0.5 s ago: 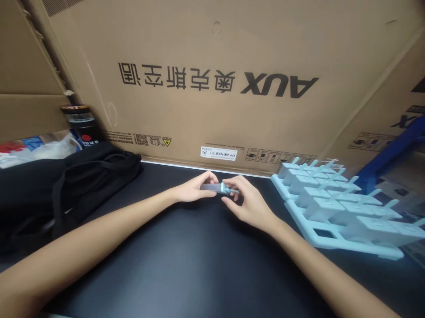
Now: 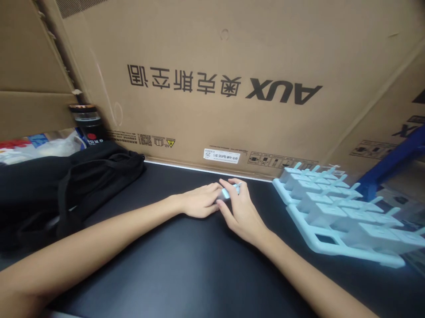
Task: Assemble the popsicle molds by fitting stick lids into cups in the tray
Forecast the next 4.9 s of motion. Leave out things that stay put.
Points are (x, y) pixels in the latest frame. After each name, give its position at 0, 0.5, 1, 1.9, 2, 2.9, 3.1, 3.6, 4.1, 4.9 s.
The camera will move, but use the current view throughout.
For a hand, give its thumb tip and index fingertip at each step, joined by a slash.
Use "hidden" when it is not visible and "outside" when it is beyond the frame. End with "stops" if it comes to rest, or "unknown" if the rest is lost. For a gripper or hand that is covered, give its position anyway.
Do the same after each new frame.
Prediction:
light blue popsicle tray: (349, 234) (349, 234) (343, 227) (284, 245) (261, 226) (268, 217) (275, 220) (287, 226) (257, 193) (328, 188)
light blue popsicle tray: (310, 185) (310, 185) (310, 185) (310, 185) (310, 185) (310, 191) (309, 192) (320, 201) (352, 238) (357, 232)
translucent popsicle cup: (220, 194) (356, 228) (342, 236) (242, 217) (227, 213) (228, 213) (234, 215) (238, 220) (226, 190) hidden
light blue stick lid: (229, 192) (372, 218) (355, 222) (245, 204) (229, 202) (230, 203) (235, 206) (239, 210) (227, 181) hidden
left hand: (223, 207)/(230, 199) (224, 212)/(234, 198) (224, 212)/(234, 200) (221, 203)/(225, 196) (215, 194)/(218, 185) (218, 207)/(228, 188) (222, 207)/(234, 192) (227, 233)/(236, 201) (220, 197)/(220, 178) (303, 203)/(291, 194)
right hand: (220, 201)/(220, 182) (338, 217)/(355, 198) (329, 233)/(335, 208) (229, 243)/(219, 211) (287, 219)/(299, 196) (323, 196)/(331, 200) (322, 198)/(332, 202) (334, 210)/(352, 221) (377, 248)/(407, 263) (374, 242)/(403, 255)

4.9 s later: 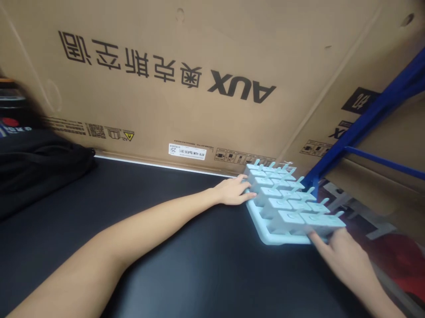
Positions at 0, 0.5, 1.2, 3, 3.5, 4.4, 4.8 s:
light blue popsicle tray: (269, 181) (268, 182) (258, 182) stops
light blue popsicle tray: (296, 219) (285, 217) stops
translucent popsicle cup: (329, 227) (382, 220) (214, 171) (217, 176) stops
light blue stick lid: (333, 219) outside (188, 184) (185, 173) (183, 172) (183, 171) (181, 170)
translucent popsicle cup: hidden hidden hidden hidden (316, 226) (323, 221) (279, 164)
light blue stick lid: hidden hidden hidden hidden (318, 216) (341, 215) (280, 150)
left hand: (256, 196)/(250, 188) (248, 203)/(248, 191) (180, 183)/(183, 181) (181, 175)/(183, 177) (177, 176)/(178, 175) (173, 175)/(176, 175) (173, 172)/(172, 171)
right hand: (307, 227)/(326, 235) (369, 206)/(359, 200) (198, 176)/(213, 165) (222, 171)/(221, 157) (316, 217)/(314, 224) (315, 215)/(319, 227) (270, 168)/(280, 160)

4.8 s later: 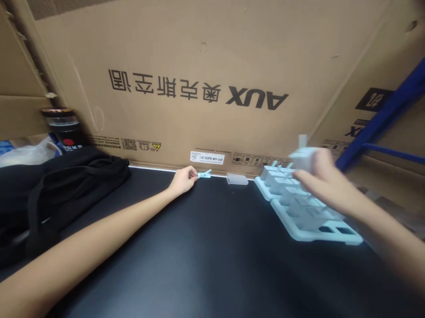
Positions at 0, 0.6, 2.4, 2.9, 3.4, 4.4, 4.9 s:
translucent popsicle cup: (303, 164) (212, 170) (241, 186) stops
light blue stick lid: (303, 152) (206, 165) hidden hidden hidden hidden hidden
translucent popsicle cup: hidden hidden (344, 213) hidden hidden (227, 165) (242, 195)
light blue stick lid: hidden hidden (348, 204) hidden hidden (212, 181) (212, 181)
left hand: (197, 177)/(197, 176) (194, 175)/(196, 175) (194, 174)/(196, 174) (195, 176)/(197, 174) (206, 186)/(209, 184) (207, 187)/(207, 178) (210, 190)/(207, 186)
right hand: (296, 169)/(304, 161) (206, 175)/(216, 169) (335, 211)/(338, 203) unknown

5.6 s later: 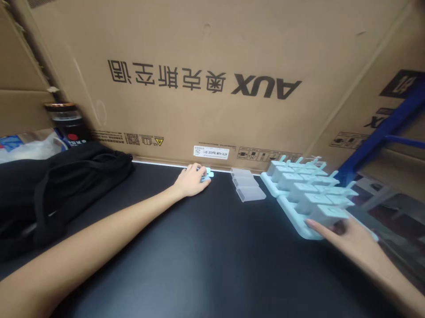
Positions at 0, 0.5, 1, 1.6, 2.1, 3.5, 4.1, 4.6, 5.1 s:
translucent popsicle cup: (327, 219) (325, 220) (339, 206) (221, 167) (195, 159) (174, 167) stops
light blue stick lid: (333, 211) (329, 211) (347, 195) (217, 178) (222, 180) stops
translucent popsicle cup: hidden hidden hidden hidden hidden (333, 207) (333, 207) (291, 193) (253, 180)
light blue stick lid: hidden hidden hidden hidden hidden (338, 200) (338, 200) (289, 189) (246, 179)
left hand: (209, 181)/(204, 177) (206, 177)/(202, 177) (198, 184)/(195, 183) (202, 185)/(198, 182) (176, 160)/(173, 158) (171, 165)/(171, 165) (203, 185)/(202, 173) (206, 187)/(205, 171) (204, 185)/(203, 168)
right hand: (309, 217)/(328, 224) (308, 214)/(331, 231) (309, 198)/(321, 192) (217, 172)/(225, 162) (191, 165)/(199, 154) unknown

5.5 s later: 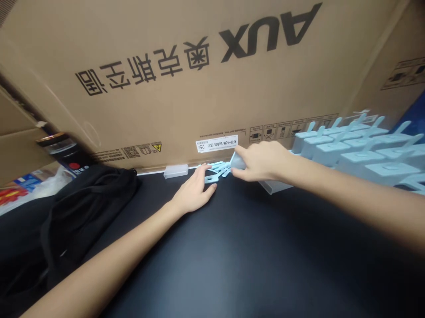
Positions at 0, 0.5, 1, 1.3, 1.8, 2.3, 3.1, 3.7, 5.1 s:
translucent popsicle cup: (238, 161) (230, 154) (168, 192) (177, 183) (175, 179) (171, 181) stops
light blue stick lid: (229, 165) (229, 187) (229, 187) (229, 187) (229, 187) (229, 187) hidden hidden hidden
translucent popsicle cup: (387, 181) (387, 181) (387, 181) (387, 181) (387, 181) (392, 179) (233, 154) (252, 147) (263, 157)
light blue stick lid: (396, 168) (396, 168) (396, 168) (396, 168) (396, 168) (399, 163) (226, 156) hidden hidden
left hand: (215, 185)/(213, 166) (204, 175)/(202, 163) (164, 165)/(161, 163) (175, 176)/(175, 171) (175, 174)/(173, 172) (213, 189)/(214, 184) (225, 202)/(228, 200) (216, 191)/(223, 188) (218, 186)/(216, 177)
right hand: (234, 167)/(242, 156) (226, 161)/(234, 148) (172, 200)/(174, 193) (243, 171)/(236, 151) (358, 193)/(397, 195) (356, 179)/(400, 185) (226, 164)/(237, 145) (247, 156)/(246, 142) (375, 170)/(383, 154)

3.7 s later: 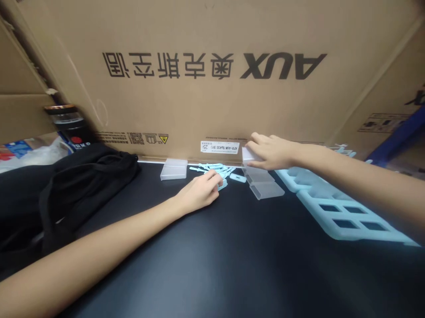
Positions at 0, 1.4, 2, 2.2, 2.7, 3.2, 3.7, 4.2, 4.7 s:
translucent popsicle cup: (251, 155) (258, 166) (258, 166) (258, 166) (258, 166) (258, 166) (258, 166) (258, 166) hidden
translucent popsicle cup: (381, 191) (381, 191) (381, 191) (381, 191) (375, 191) (379, 191) (395, 194) (338, 156) (233, 158)
light blue stick lid: (389, 182) (389, 182) (389, 182) (389, 182) (383, 181) (387, 181) (404, 182) (335, 141) (228, 158)
left hand: (213, 188)/(220, 187) (215, 184)/(214, 176) (212, 183)/(217, 178) (216, 185)/(222, 177) (232, 189)/(240, 181) (234, 187)/(238, 182) (234, 186)/(232, 181) (228, 184)/(227, 175) (215, 189)/(215, 185)
right hand: (245, 162)/(246, 151) (340, 192)/(347, 181) (362, 192)/(393, 181) (354, 194)/(378, 180) (354, 190)/(383, 182) (359, 187)/(384, 183) (367, 184)/(403, 177) (321, 158)/(327, 131) (223, 166)/(233, 155)

